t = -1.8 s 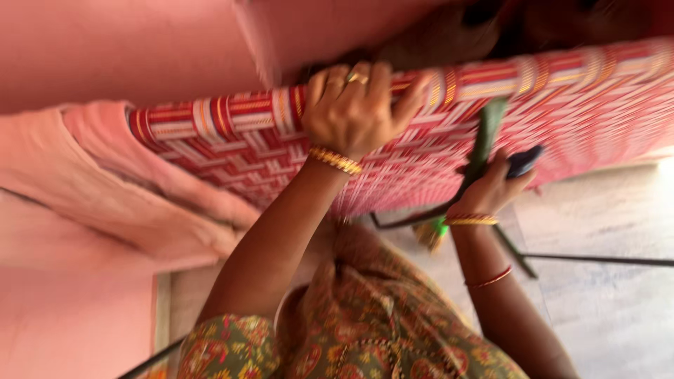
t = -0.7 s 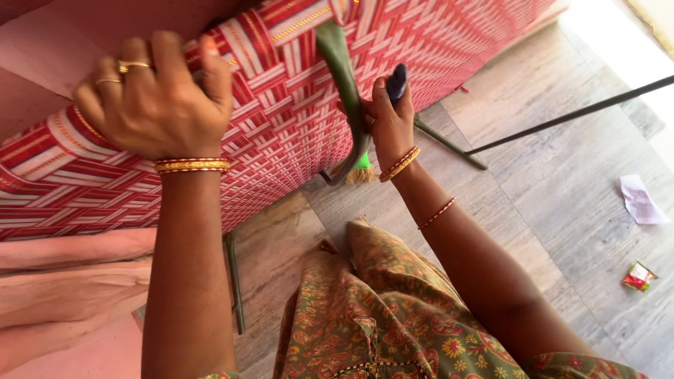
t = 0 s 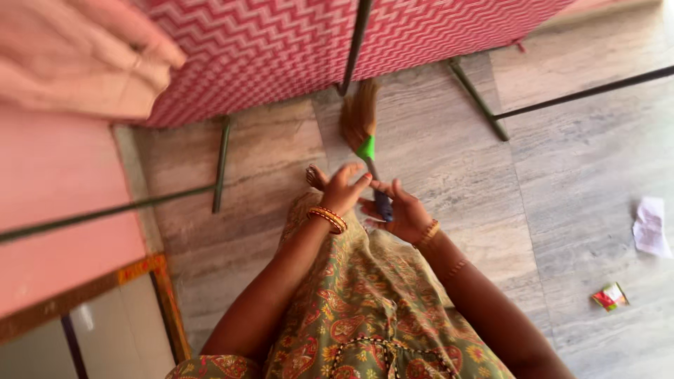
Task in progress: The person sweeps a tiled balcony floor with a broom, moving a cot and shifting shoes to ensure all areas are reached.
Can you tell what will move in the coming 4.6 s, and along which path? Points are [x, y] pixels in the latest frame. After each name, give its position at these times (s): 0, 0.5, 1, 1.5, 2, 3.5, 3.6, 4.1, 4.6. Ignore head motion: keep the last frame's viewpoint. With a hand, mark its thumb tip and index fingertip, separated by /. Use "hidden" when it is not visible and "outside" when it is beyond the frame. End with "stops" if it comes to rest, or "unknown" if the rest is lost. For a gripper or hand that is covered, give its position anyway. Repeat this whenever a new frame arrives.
grass broom with green collar: [366, 149] [314, 185] [259, 244] [447, 277] [299, 210] [626, 188] [618, 166] [555, 254] [423, 265]
left hand: [369, 176]/[362, 167] [277, 234]/[298, 230] [263, 296]/[279, 295] [390, 339]/[394, 328] [298, 252]/[310, 258] [552, 238]/[541, 242] [542, 228]/[530, 230] [455, 254]/[460, 254] [415, 243]/[415, 236]
right hand: [404, 184]/[380, 186] [303, 248]/[310, 245] [275, 312]/[279, 295] [404, 314]/[403, 315] [301, 283]/[301, 277] [533, 228]/[534, 224] [531, 217]/[531, 212] [470, 249]/[463, 250] [421, 233]/[420, 227]

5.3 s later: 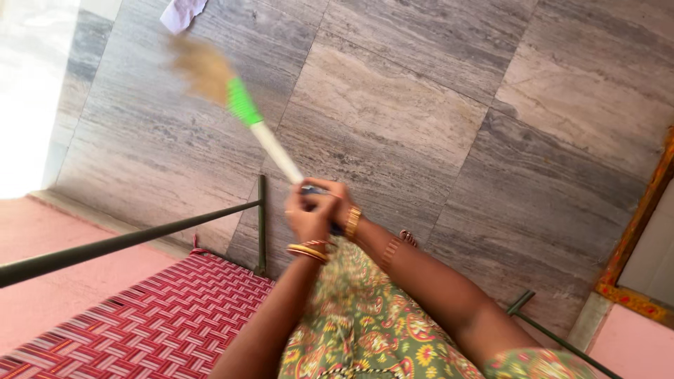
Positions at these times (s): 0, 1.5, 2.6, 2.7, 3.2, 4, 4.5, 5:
grass broom with green collar: [245, 107] [346, 64] [223, 37] [263, 21] [443, 52] outside outside outside
white paper scrap: [183, 13] [183, 13] outside outside outside stops
left hand: [333, 197]/[306, 183] [380, 193]/[367, 178] [331, 118]/[310, 117] [353, 136]/[334, 127] [419, 117]/[413, 107] [337, 19]/[333, 38] outside outside
right hand: [307, 197]/[305, 181] [360, 181]/[367, 166] [309, 125]/[310, 110] [330, 134]/[333, 117] [415, 100]/[420, 102] [335, 15]/[331, 3] outside outside

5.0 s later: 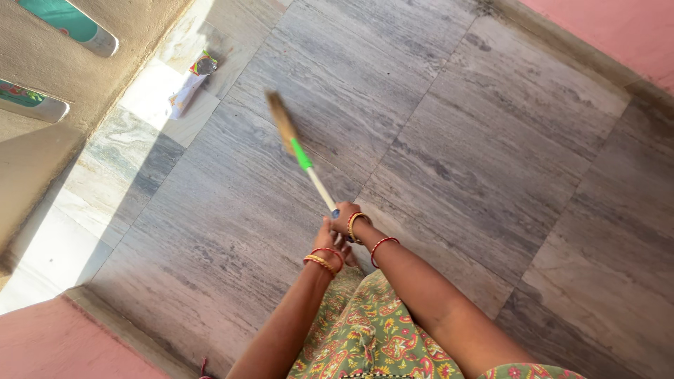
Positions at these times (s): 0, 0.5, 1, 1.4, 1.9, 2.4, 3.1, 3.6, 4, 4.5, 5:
grass broom with green collar: [301, 156] [335, 101] [505, 143] [358, 87] [307, 93] [519, 139] [360, 25] outside outside outside outside
left hand: [327, 218]/[336, 221] [389, 200]/[388, 200] [461, 169]/[459, 179] [388, 162]/[380, 172] [401, 184]/[376, 191] [482, 166]/[472, 165] [409, 69]/[412, 83] [495, 64]/[472, 79] outside/[518, 12] outside outside
right hand: [331, 224]/[338, 216] [382, 211]/[387, 184] [499, 181]/[499, 183] [368, 169]/[379, 159] [362, 188]/[364, 168] [489, 162]/[494, 164] [417, 85]/[408, 79] [476, 88]/[473, 85] [503, 24]/[507, 24] outside outside

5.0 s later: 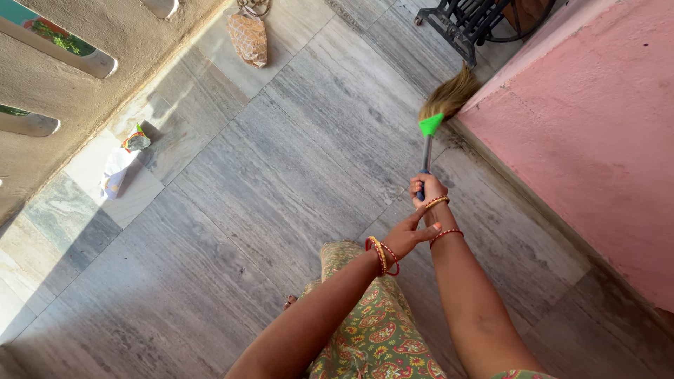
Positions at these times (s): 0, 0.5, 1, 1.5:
grass broom with green collar: [431, 125] [320, 114] [418, 138] [221, 140]
left hand: [436, 227]/[425, 206] [390, 206]/[373, 204] [365, 203]/[367, 205] [292, 170]/[290, 180]
right hand: [412, 178]/[420, 179] [378, 193]/[377, 170] [400, 211]/[404, 197] [290, 183]/[285, 176]

